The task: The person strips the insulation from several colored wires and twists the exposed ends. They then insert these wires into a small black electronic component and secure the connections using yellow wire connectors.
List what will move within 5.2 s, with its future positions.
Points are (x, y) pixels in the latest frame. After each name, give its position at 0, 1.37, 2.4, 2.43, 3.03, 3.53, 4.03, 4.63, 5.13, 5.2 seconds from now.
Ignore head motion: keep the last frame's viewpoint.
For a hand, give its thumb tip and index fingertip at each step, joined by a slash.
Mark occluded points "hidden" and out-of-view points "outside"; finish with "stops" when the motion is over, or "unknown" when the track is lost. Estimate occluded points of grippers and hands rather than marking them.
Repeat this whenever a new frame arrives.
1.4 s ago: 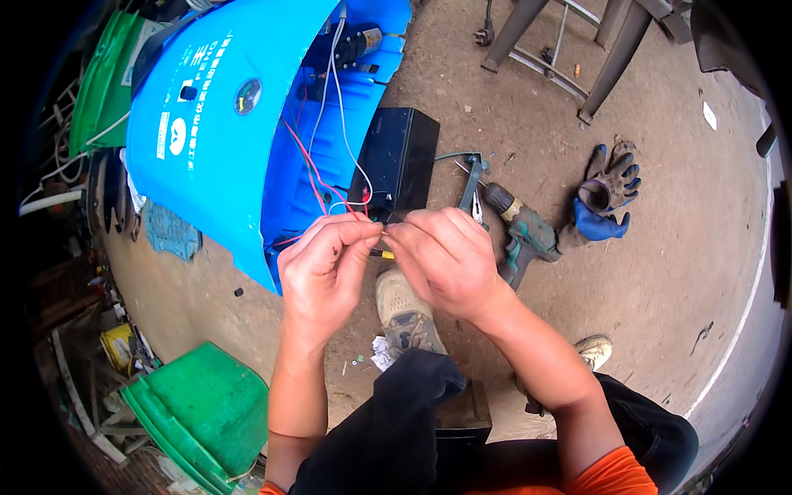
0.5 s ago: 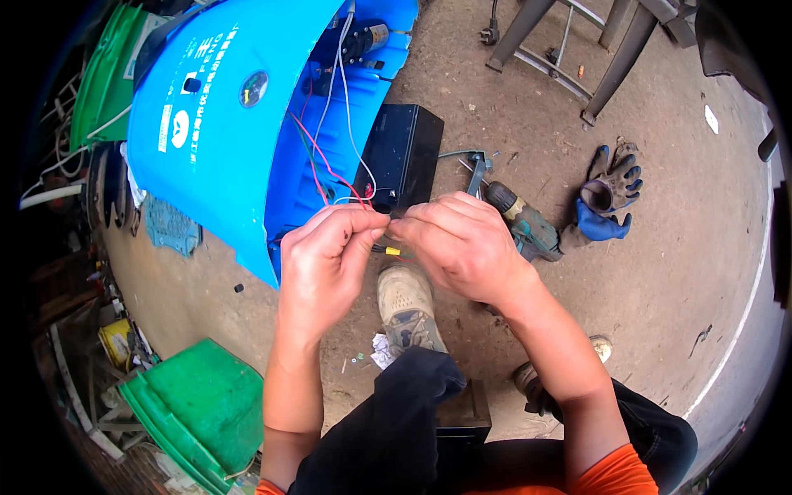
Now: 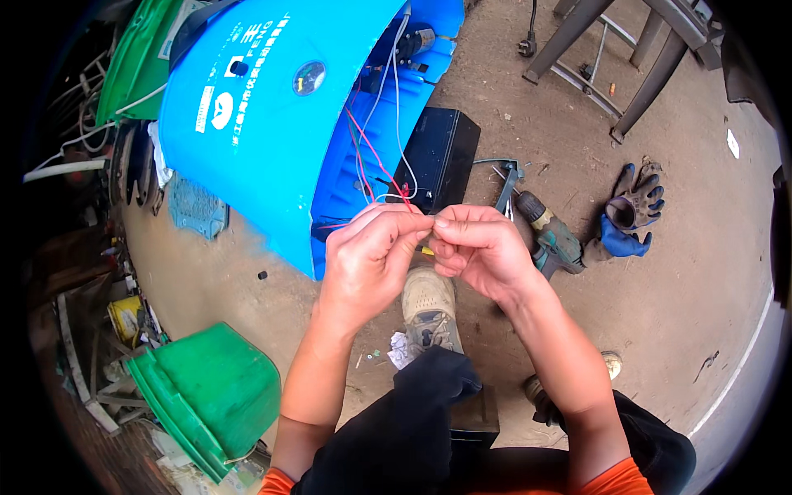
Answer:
bundle of red and other colored sprayer wires: (398, 196) (397, 208) (380, 193) stops
yellow wire connector: hidden (404, 300) (456, 222) (453, 223) (437, 205) (451, 217) (441, 212) (436, 209) (433, 208) (429, 208)
left hand: (420, 228)/(422, 220) (391, 301)/(388, 287) (417, 220)/(417, 205) (418, 220)/(416, 206) (411, 225)/(414, 216) (409, 219)/(412, 206) (408, 216)/(410, 205) stops
right hand: (436, 218)/(436, 231) (405, 318)/(415, 292) (456, 230)/(461, 224) (455, 230)/(458, 223) (433, 230)/(436, 213) (427, 221)/(436, 222) (446, 219)/(440, 206) (433, 211)/(437, 208) stops

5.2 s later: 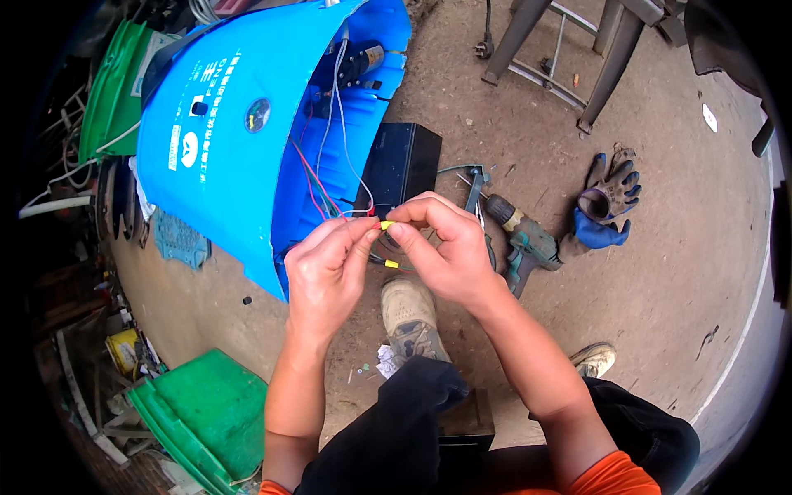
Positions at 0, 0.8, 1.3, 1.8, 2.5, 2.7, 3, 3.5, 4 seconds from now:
bundle of red and other colored sprayer wires: (342, 213) (341, 214) (342, 211) (340, 211) (358, 225) (358, 225) (356, 226) (344, 229) (345, 235)
yellow wire connector: (386, 225) (385, 225) (384, 224) (382, 219) (378, 211) stops
yellow wire connector: (391, 264) (391, 264) (391, 264) (391, 264) (391, 264) (391, 264) (388, 266) (386, 214) (388, 239)
yellow wire connector: (349, 243) (349, 243) (349, 243) (349, 243) (349, 243) (349, 243) (348, 247) (333, 273) (339, 276)
green wire: (412, 250) (412, 250) (412, 250) (412, 250) (412, 250) (412, 250) (412, 250) (357, 287) (357, 262)
left hand: (373, 232)/(371, 222) (369, 231)/(368, 224) (371, 231)/(369, 223) (368, 227)/(367, 218) (362, 292)/(354, 274) (363, 276)/(349, 254) (354, 261)/(330, 244) (335, 276)/(324, 268) (329, 287)/(330, 277)
right hand: (394, 227)/(396, 220) (378, 217)/(388, 225) (391, 226)/(392, 221) (370, 207)/(384, 236) (428, 244)/(426, 246) (391, 270)/(398, 249) (394, 269)/(396, 267) (391, 211)/(392, 213) (399, 225)/(402, 213)

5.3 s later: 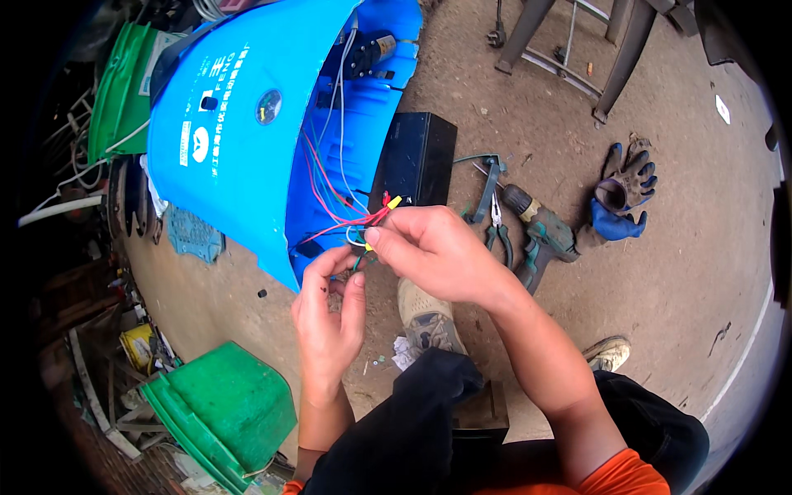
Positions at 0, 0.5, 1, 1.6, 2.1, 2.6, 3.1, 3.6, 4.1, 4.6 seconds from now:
yellow wire connector: (369, 246) (370, 246) (372, 243) (374, 238) (374, 241) (379, 238) (474, 215) hidden hidden hidden
green wire: (356, 262) (376, 282) hidden hidden hidden hidden (393, 254) (385, 262) (394, 254) (425, 278)
left hand: (356, 274)/(349, 251) (361, 253)/(360, 243) (361, 248)/(362, 237) (360, 244)/(361, 236) (366, 241)/(365, 233) (365, 240)/(363, 234) (364, 234)/(366, 225) (357, 237)/(362, 225) (379, 250)/(374, 229) (372, 233)/(368, 225)
right hand: (372, 236)/(393, 255) (373, 239)/(393, 252) (375, 241)/(388, 237) (370, 242)/(385, 238) (378, 243)/(388, 233) (383, 238)/(395, 235) (477, 216)/(484, 214) (384, 272)/(384, 255) (409, 272)/(408, 268) (450, 289)/(457, 298)

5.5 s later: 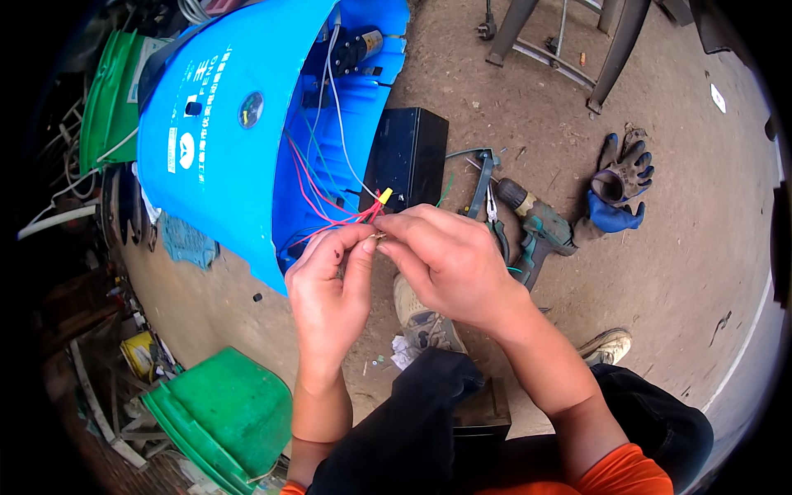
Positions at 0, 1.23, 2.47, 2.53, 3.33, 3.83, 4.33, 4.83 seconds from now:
bundle of red and other colored sprayer wires: (359, 217) (354, 213) (337, 211) (336, 212) (344, 205) (346, 203) (356, 204) (356, 206)
left hand: (368, 240)/(364, 230) (348, 234)/(354, 218) (344, 232)/(351, 216) (344, 232)/(351, 216) (345, 227)/(350, 210) (344, 224)/(347, 211) (368, 230)/(365, 218) (372, 225)/(371, 209)
right hand: (390, 244)/(390, 226) (378, 239)/(380, 231) (366, 236)/(374, 228) (366, 236)/(373, 228) (364, 225)/(376, 217) (372, 245)/(361, 223) (391, 226)/(380, 214) (394, 226)/(400, 219)

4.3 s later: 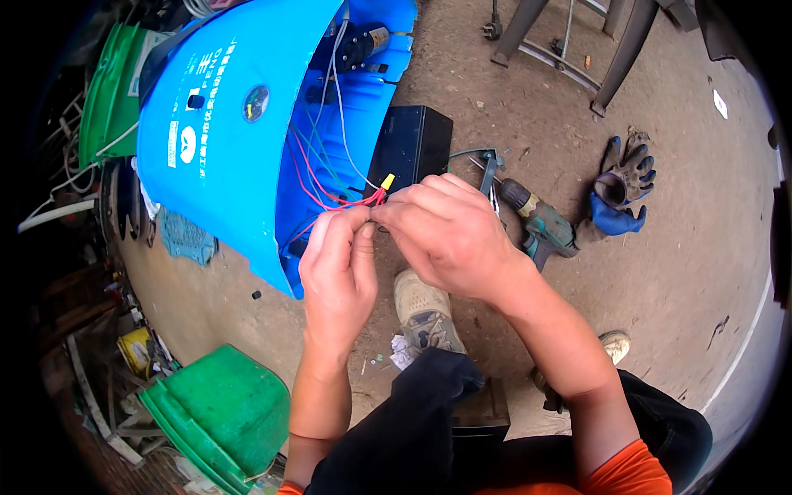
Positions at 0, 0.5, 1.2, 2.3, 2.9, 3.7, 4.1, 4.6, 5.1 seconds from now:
bundle of red and other colored sprayer wires: (359, 202) (361, 203) (372, 200) (359, 204) (371, 209) stops
green wire: hidden hidden hidden hidden (460, 192) (385, 238) (388, 236) hidden hidden
left hand: (370, 228)/(368, 216) (375, 224)/(374, 207) (380, 223)/(378, 210) (364, 229)/(367, 215) (365, 234)/(370, 219) (374, 237)/(381, 218) (385, 242)/(383, 224) stops
right hand: (395, 225)/(384, 213) (398, 225)/(404, 218) (411, 237)/(387, 211) (381, 207)/(414, 224) (452, 211)/(450, 213) (398, 253)/(399, 241) (404, 249)/(402, 238) (406, 240)/(394, 220) (419, 260)/(384, 246)

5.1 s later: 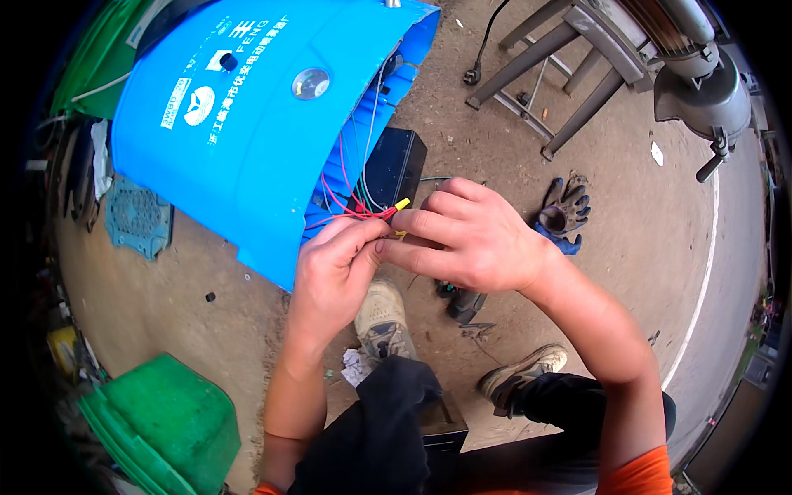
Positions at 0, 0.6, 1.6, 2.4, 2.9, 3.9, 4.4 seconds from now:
small black electronic component: (423, 227) (423, 227) (423, 227) (423, 227) (423, 227) (423, 227) (381, 246)
left hand: (385, 241)/(385, 227) (386, 244)/(383, 230) (385, 244)/(385, 232) (387, 246)/(387, 234) (384, 246)/(385, 232) (352, 302)/(343, 280) (370, 261)/(365, 254)
right hand: (422, 256)/(397, 241) (419, 247)/(407, 230) (427, 252)/(411, 229) (423, 254)/(412, 239) (414, 257)/(415, 236) (390, 253)/(394, 234) (381, 250)/(386, 237)

